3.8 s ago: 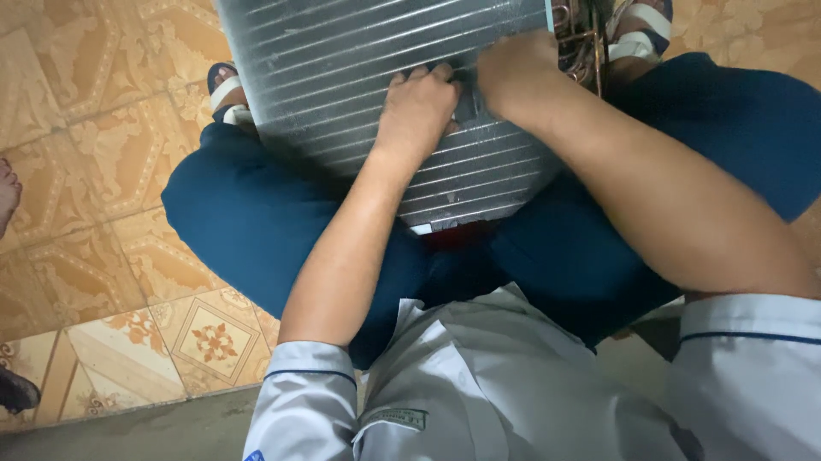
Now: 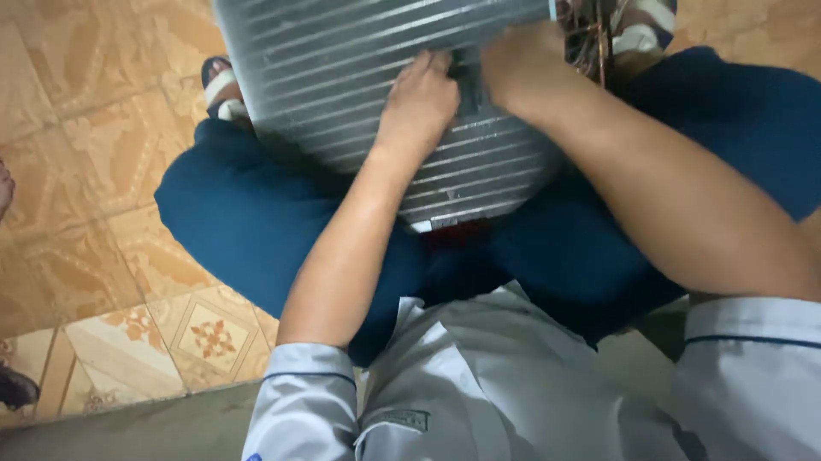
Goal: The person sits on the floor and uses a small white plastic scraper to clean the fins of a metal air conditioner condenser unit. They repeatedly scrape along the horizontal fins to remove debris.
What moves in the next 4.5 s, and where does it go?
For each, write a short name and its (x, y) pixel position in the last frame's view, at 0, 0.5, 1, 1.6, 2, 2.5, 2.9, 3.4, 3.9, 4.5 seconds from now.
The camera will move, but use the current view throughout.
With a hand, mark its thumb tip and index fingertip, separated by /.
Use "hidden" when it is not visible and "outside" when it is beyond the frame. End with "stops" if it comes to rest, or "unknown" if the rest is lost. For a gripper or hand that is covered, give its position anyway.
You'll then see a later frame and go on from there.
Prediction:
left hand: (439, 100)/(441, 76) (440, 113)/(444, 88) (439, 113)/(434, 89) (445, 116)/(444, 86) (439, 96)/(443, 89) (447, 115)/(449, 88) (445, 113)/(445, 90) (439, 115)/(443, 97) (440, 120)/(442, 97) (443, 121)/(446, 96)

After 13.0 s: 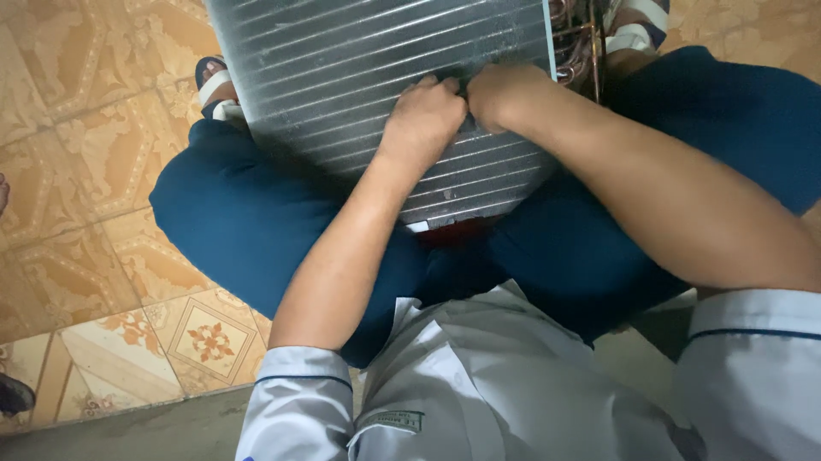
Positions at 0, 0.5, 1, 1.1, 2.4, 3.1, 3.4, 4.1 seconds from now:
left hand: (442, 111)/(446, 106) (448, 129)/(449, 106) (447, 128)/(447, 107) (443, 124)/(447, 106) (447, 129)/(449, 106) (450, 118)/(451, 103) (452, 119)/(450, 109) (451, 127)/(448, 114)
right hand: (507, 98)/(511, 87) (515, 99)/(518, 88) (510, 103)/(515, 91) (510, 104)/(514, 91) (509, 106)/(514, 92) (487, 94)/(488, 73) (484, 97)/(486, 76) (484, 101)/(485, 78)

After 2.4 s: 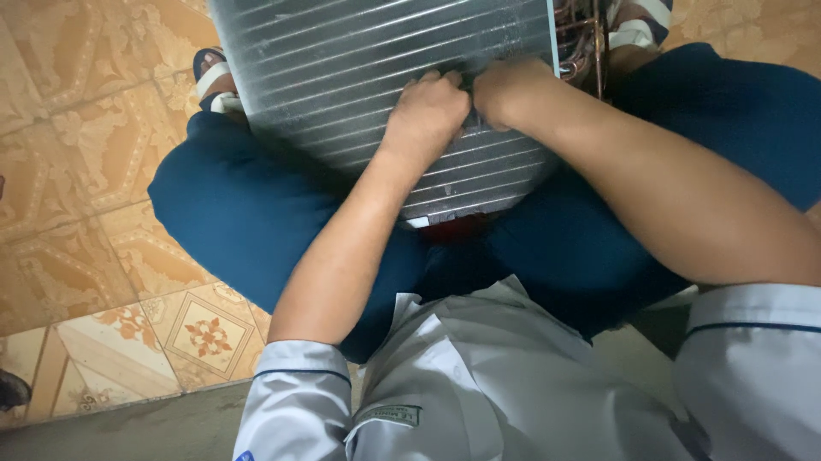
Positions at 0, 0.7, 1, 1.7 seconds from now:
right hand: (510, 103)/(514, 88) (488, 90)/(489, 69) (485, 93)/(487, 72) (485, 97)/(485, 74)

